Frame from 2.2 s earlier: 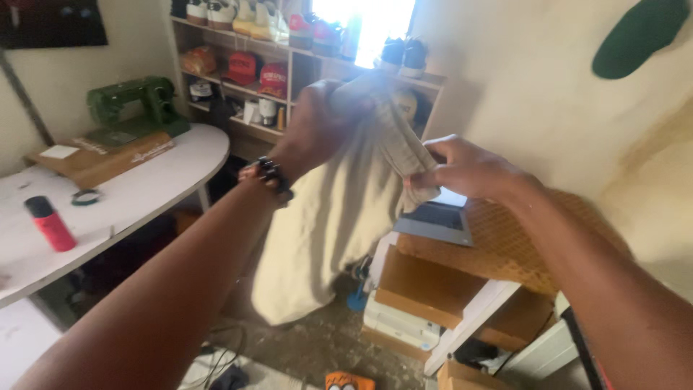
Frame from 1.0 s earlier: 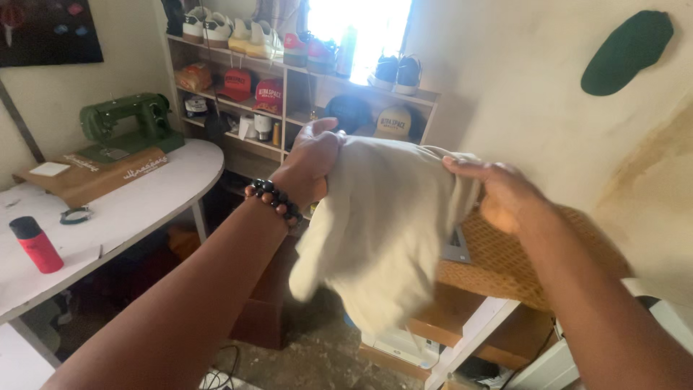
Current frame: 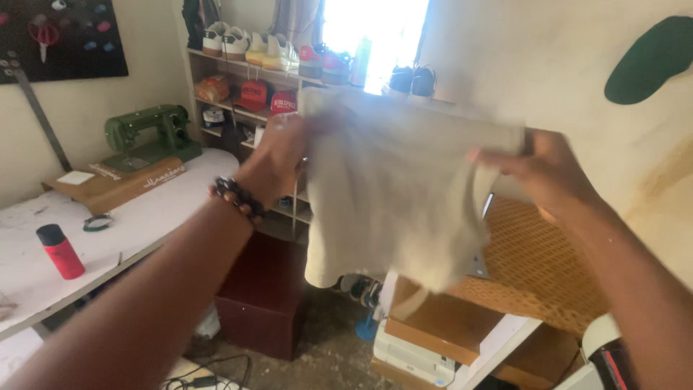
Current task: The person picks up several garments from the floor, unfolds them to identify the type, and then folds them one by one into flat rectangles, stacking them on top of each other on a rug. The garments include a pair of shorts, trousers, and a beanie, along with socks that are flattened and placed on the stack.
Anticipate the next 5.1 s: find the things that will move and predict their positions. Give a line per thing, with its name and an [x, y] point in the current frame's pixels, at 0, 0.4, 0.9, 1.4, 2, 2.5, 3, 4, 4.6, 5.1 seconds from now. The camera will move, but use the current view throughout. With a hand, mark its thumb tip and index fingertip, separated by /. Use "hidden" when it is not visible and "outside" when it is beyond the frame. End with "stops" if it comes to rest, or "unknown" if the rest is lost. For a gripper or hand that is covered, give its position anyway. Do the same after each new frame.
cream shorts: [395, 184] [368, 222] [390, 222] [355, 234] [133, 343] outside outside outside outside outside
left hand: [340, 117]/[347, 128] [303, 122]/[334, 150] [338, 173]/[329, 168] [304, 198]/[286, 169] [34, 345]/outside outside outside outside outside outside
right hand: [474, 159]/[479, 148] [425, 196]/[415, 196] [441, 190]/[442, 183] [394, 201]/[398, 186] [177, 274]/[184, 250] outside outside outside outside outside

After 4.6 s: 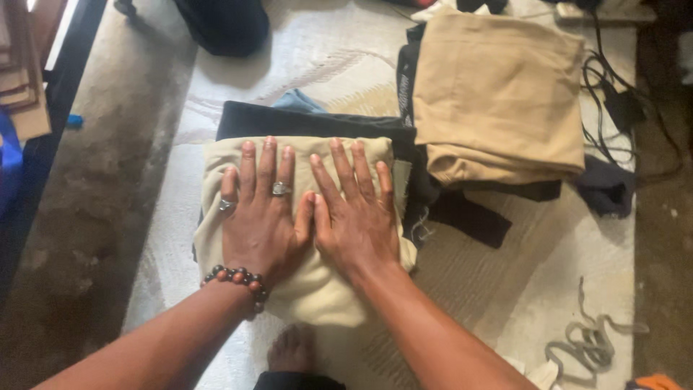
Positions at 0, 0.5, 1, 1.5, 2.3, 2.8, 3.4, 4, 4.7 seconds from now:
cream shorts: [306, 222] [302, 146] stops
orange beanie with cartoon face: [655, 383] [655, 383] [655, 383] outside outside outside outside [489, 125] [479, 106]
left hand: [309, 199]/[286, 150] [544, 249]/[536, 235] outside outside/[590, 373] outside outside outside [477, 116]/[463, 126] [505, 89]/[503, 39]
right hand: [319, 200]/[316, 156] [544, 256]/[531, 237] outside outside outside outside outside [579, 118]/[577, 97] [519, 100]/[535, 63]

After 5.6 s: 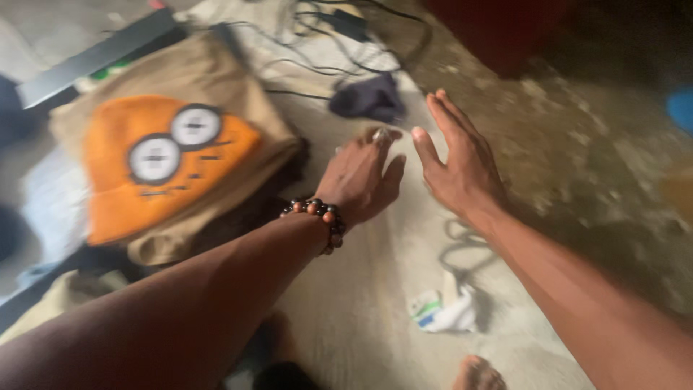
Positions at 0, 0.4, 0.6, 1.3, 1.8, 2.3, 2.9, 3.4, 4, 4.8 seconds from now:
white sock with green and blue stripes: [445, 309] [445, 309] [443, 313] [476, 259] [445, 168] [447, 190] [417, 217] [457, 119] [478, 126] [217, 121]
left hand: [397, 164]/[393, 137] [468, 264]/[439, 249] [464, 293]/[432, 292] [470, 262]/[483, 249] [409, 143]/[423, 143] [452, 158]/[451, 144] [418, 135]/[425, 181] [453, 133]/[394, 65] [464, 140]/[450, 128] [132, 107]/[167, 109]
right hand: [416, 133]/[430, 94] [508, 239]/[511, 227] [467, 294]/[465, 291] [497, 272]/[476, 267] [505, 219]/[490, 210] [487, 188]/[425, 145] [466, 161]/[437, 157] [500, 128]/[480, 127] [499, 149]/[480, 115] [280, 134]/[288, 106]

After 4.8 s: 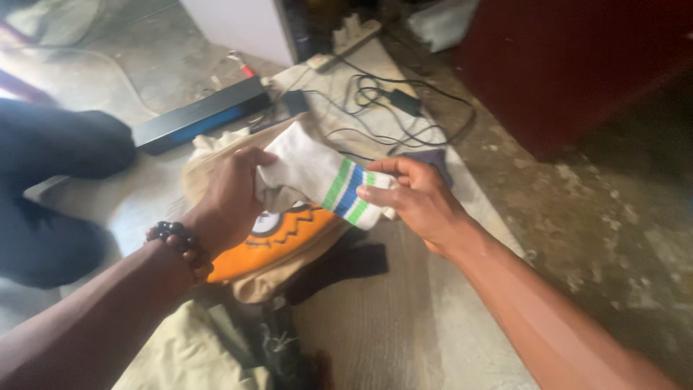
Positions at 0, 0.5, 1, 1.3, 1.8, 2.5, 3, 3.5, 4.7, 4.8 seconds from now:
white sock with green and blue stripes: [323, 179] [269, 192] [302, 177] stops
dark purple sock: [428, 164] [428, 164] [428, 164] [428, 164] [413, 158] [462, 133] [331, 178] [184, 362] [202, 318] [199, 320]
left hand: [262, 158]/[281, 161] [229, 211]/[223, 208] [397, 167]/[396, 164] [458, 172]/[452, 174] [449, 167]/[446, 162] [460, 126]/[463, 134] [274, 143]/[296, 127] outside/[70, 374] outside outside
right hand: [364, 194]/[366, 172] [314, 183]/[319, 163] [411, 153]/[413, 143] [472, 160]/[470, 154] [476, 172]/[476, 166] [506, 115]/[497, 94] [372, 145]/[325, 139] [150, 360]/[178, 345] [145, 381]/[168, 358] [115, 389]/[138, 374]

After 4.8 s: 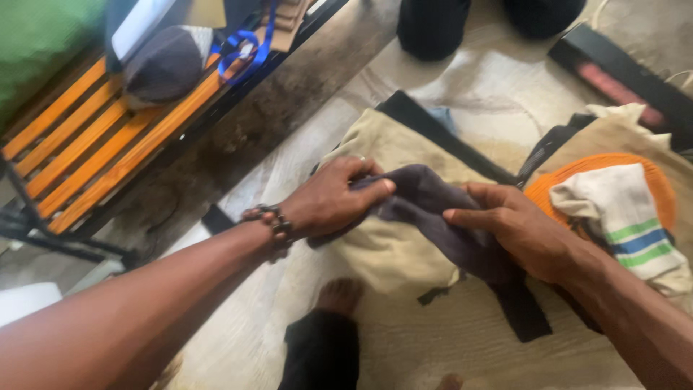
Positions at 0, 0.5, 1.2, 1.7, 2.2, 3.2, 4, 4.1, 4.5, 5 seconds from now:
dark purple sock: [428, 208] [416, 198] [426, 216] stops
dark purple sock: [522, 309] [522, 309] [522, 309] [467, 270] [540, 293] [376, 176] [387, 181] [390, 180] [388, 201] [388, 201]
folded tan garment: [617, 195] [617, 195] [617, 195] [617, 195] [617, 195] [617, 195] [617, 195] [617, 195] [617, 195] outside
left hand: [386, 188]/[378, 193] [372, 183]/[366, 171] [482, 328]/[477, 321] [411, 365]/[435, 376] [543, 293]/[527, 277] [356, 151]/[350, 142] [377, 147]/[388, 116] [383, 146]/[399, 110] [521, 177]/[505, 153] [602, 181]/[521, 141]
right hand: [445, 211]/[437, 210] [466, 212]/[469, 197] [498, 312]/[489, 312] [487, 294]/[491, 288] [588, 315]/[578, 311] [439, 195]/[438, 196] [463, 205]/[483, 195] [466, 211]/[489, 191] [552, 232]/[555, 224] [661, 226]/outside

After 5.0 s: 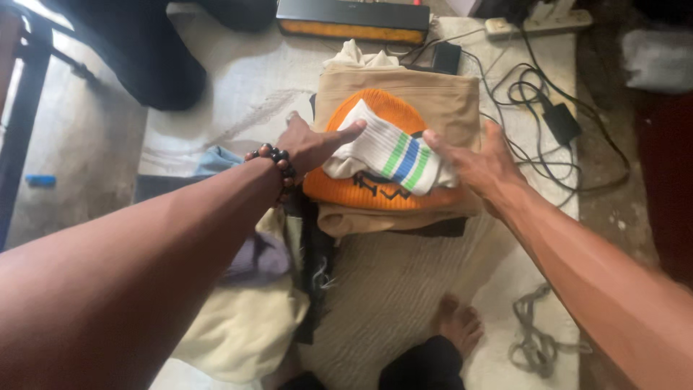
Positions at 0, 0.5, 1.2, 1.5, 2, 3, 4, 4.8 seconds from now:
orange beanie with cartoon face: [381, 154] [399, 124] [404, 120] [406, 124] [403, 116] [429, 114] [452, 87] [452, 87]
white sock with green and blue stripes: [384, 152] [402, 130] [397, 136] [403, 136] [397, 139] [405, 140] [427, 146] [428, 137]
folded tan garment: [398, 146] [424, 109] [429, 110] [415, 115] [423, 110] [440, 110] [440, 95] [440, 95]
left hand: [363, 127]/[295, 120] [390, 97]/[363, 124] [388, 94]/[381, 125] [390, 100]/[343, 115] [383, 105]/[361, 131] [385, 111]/[333, 134] [417, 120]/[407, 80] [424, 111]/[411, 76]
right hand: [428, 138]/[491, 119] [451, 116]/[453, 127] [461, 124]/[461, 128] [443, 126]/[491, 109] [460, 127]/[468, 116] [495, 105]/[473, 106] [449, 125]/[483, 107] [438, 133]/[446, 121]

